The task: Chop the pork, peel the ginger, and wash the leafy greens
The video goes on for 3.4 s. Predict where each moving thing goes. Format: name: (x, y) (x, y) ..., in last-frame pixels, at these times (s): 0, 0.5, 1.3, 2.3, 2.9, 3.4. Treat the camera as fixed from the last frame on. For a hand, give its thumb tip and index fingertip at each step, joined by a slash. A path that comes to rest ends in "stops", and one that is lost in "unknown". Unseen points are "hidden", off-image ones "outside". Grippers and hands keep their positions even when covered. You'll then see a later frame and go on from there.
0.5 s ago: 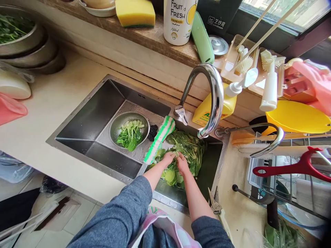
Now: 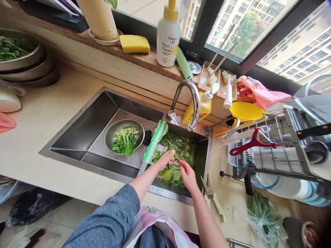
white-handled kitchen scissors: (212, 196) (201, 191) (182, 181) (184, 185) (214, 195) (214, 195)
bunch of leafy greens: (172, 169) (168, 171) (168, 179) (170, 177) (169, 172) (168, 168)
left hand: (174, 150)/(175, 154) (171, 157)/(173, 157) (176, 168)/(173, 168) (175, 173)/(176, 174) (173, 160)/(173, 160) (171, 152)/(170, 154)

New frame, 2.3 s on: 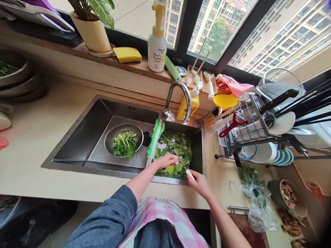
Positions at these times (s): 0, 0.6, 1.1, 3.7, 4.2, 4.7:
white-handled kitchen scissors: (188, 172) (213, 176) stops
bunch of leafy greens: (174, 167) (172, 164) (171, 162) (171, 158) (127, 142) hidden
left hand: (179, 162)/(179, 163) (175, 152)/(174, 154) (171, 148)/(170, 150) (174, 147)/(175, 145) (126, 125)/(125, 125) (169, 154)/(170, 150)
right hand: (190, 176)/(187, 173) (189, 167)/(191, 162) (169, 149)/(170, 151) (177, 149)/(178, 144) (186, 162)/(186, 164) unknown

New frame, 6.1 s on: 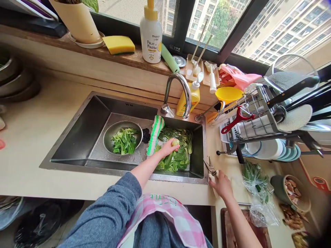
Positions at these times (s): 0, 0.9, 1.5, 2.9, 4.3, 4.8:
white-handled kitchen scissors: (214, 174) (190, 167) (188, 171) (213, 173) (216, 177) (216, 177)
large bunch of leafy greens: (173, 153) (176, 164) (175, 166) (172, 153) (173, 160) (171, 159)
left hand: (181, 146)/(178, 142) (184, 163)/(182, 160) (184, 166)/(179, 164) (175, 134)/(173, 137) (172, 144)/(171, 146) (172, 144)/(170, 145)
right hand: (212, 180)/(218, 172) (193, 176)/(191, 167) (190, 176)/(190, 174) (204, 170)/(212, 161) (180, 156)/(181, 152) (170, 145)/(170, 148)

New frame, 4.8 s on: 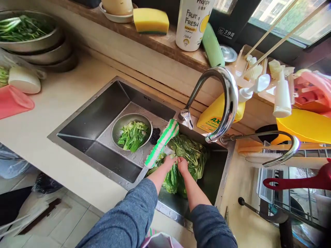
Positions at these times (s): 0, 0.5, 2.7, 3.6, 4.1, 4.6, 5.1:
large bunch of leafy greens: (173, 176) (173, 178) (175, 178) (179, 182) (170, 188) (148, 158) (131, 136)
left hand: (180, 158)/(177, 158) (178, 158)/(176, 161) (178, 163)/(179, 161) (188, 172)/(183, 154) (186, 165)/(185, 161) unknown
right hand: (178, 157)/(177, 161) (176, 162)/(176, 160) (176, 159)/(176, 157) (188, 162)/(182, 158) unknown

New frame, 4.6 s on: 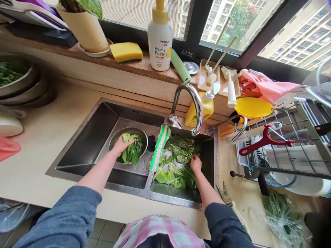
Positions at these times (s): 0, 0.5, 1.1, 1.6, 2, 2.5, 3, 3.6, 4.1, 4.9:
white-handled kitchen scissors: (229, 203) (229, 203) (229, 203) (229, 203) (229, 203) (229, 203) (229, 203) (227, 201) (192, 194) (230, 205)
large bunch of leafy greens: (152, 161) (132, 147) hidden hidden hidden hidden hidden hidden hidden hidden
leafy green sprig: hidden (182, 159) (181, 175) (177, 175) (180, 186) (179, 186) (181, 189) (179, 188) (179, 191) (181, 184)
right hand: (191, 158)/(191, 156) (189, 161)/(188, 158) (192, 171)/(193, 167) (206, 190)/(206, 185) (185, 178)/(185, 172) (184, 181)/(184, 178) (192, 185)/(190, 182) (224, 214)/(232, 204) (194, 209)/(193, 195) (226, 213)/(239, 207)

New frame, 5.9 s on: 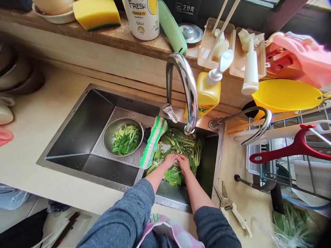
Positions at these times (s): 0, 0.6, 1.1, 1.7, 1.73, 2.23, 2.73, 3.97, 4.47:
leafy green sprig: hidden hidden hidden (178, 164) (178, 165) (177, 179) (176, 174) (177, 170) (176, 170)
left hand: (178, 156)/(176, 159) (178, 160)/(178, 159) (170, 163)/(171, 163) (146, 147)/(147, 139) (153, 152)/(156, 144) (179, 172)/(182, 169) (178, 163)/(181, 164) (176, 155)/(177, 157) (175, 155)/(175, 159)
right hand: (176, 155)/(176, 156) (178, 154)/(176, 156) (171, 145)/(173, 144) (183, 164)/(185, 160) (183, 166)/(185, 161) (181, 172)/(181, 164) (181, 160)/(178, 158) (176, 153)/(177, 155) (177, 156)/(179, 158)

